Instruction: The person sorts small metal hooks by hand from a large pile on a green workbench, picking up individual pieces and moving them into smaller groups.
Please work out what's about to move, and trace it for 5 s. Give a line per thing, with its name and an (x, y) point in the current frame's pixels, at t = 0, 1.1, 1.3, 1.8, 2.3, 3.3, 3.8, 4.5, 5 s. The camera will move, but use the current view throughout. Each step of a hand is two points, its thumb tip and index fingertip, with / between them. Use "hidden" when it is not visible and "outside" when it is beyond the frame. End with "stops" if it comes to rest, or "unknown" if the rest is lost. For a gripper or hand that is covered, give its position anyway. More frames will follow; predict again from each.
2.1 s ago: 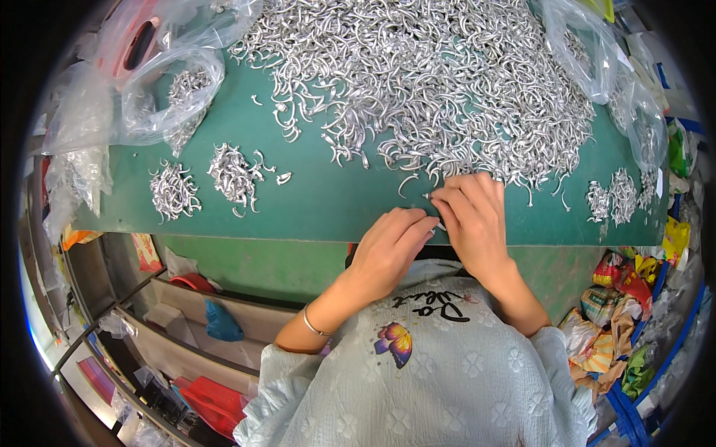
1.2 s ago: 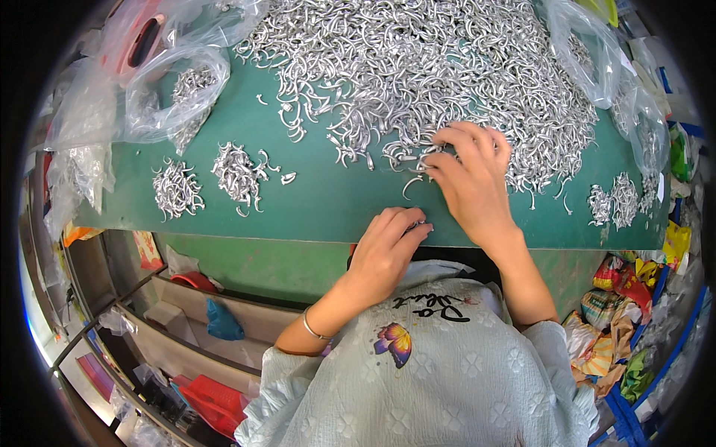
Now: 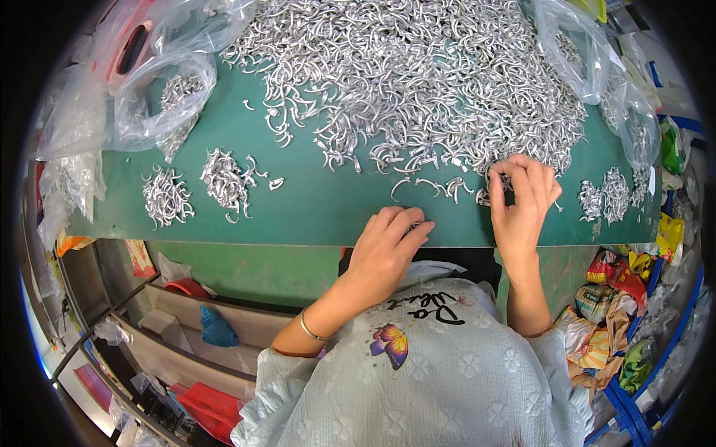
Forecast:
small silver hook: (452, 187) (458, 189) (451, 199) (445, 207) hidden hidden hidden hidden hidden
small silver hook: hidden hidden hidden hidden hidden hidden hidden (441, 157) (442, 189)
right hand: (485, 177)/(491, 171) (458, 196)/(472, 184) (452, 207)/(461, 201) (443, 214)/(450, 206) (465, 188)/(467, 183) (469, 186)/(476, 177) (448, 216)/(442, 203) (447, 165)/(450, 151) (451, 202)/(453, 193)

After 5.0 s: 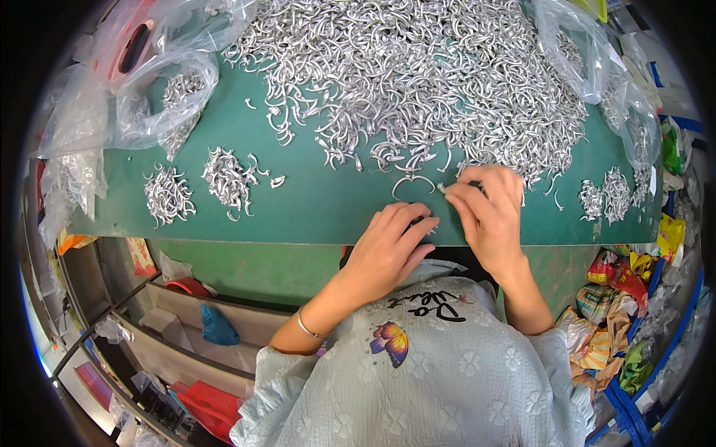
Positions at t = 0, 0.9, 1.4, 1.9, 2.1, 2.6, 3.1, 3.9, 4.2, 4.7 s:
small silver hook: hidden hidden (446, 151) (428, 174) (416, 207) hidden hidden hidden hidden hidden
small silver hook: hidden hidden hidden (374, 163) (374, 163) (374, 163) (379, 162) (372, 175) (369, 179) (364, 186)
left hand: (428, 249)/(436, 219) (422, 243)/(435, 222) (415, 239)/(421, 224) (413, 238)/(422, 225) (416, 239)/(421, 214) (417, 236)/(425, 216) (375, 180)/(371, 165) (370, 187)/(365, 175) (377, 203)/(375, 190) (343, 171)/(336, 158)
right hand: (451, 201)/(453, 192) (467, 155)/(465, 144) (453, 161)/(455, 149) (433, 189)/(437, 183) (431, 209)/(430, 203) (434, 156)/(439, 150) (415, 201)/(418, 196) (421, 159)/(418, 149) (377, 173)/(358, 155) (431, 147)/(428, 134)

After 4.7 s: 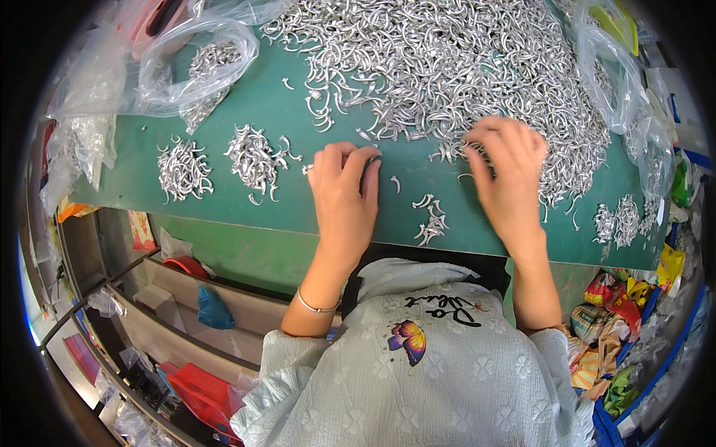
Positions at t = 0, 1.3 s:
left hand: (376, 166)/(372, 153) (402, 207)/(419, 190)

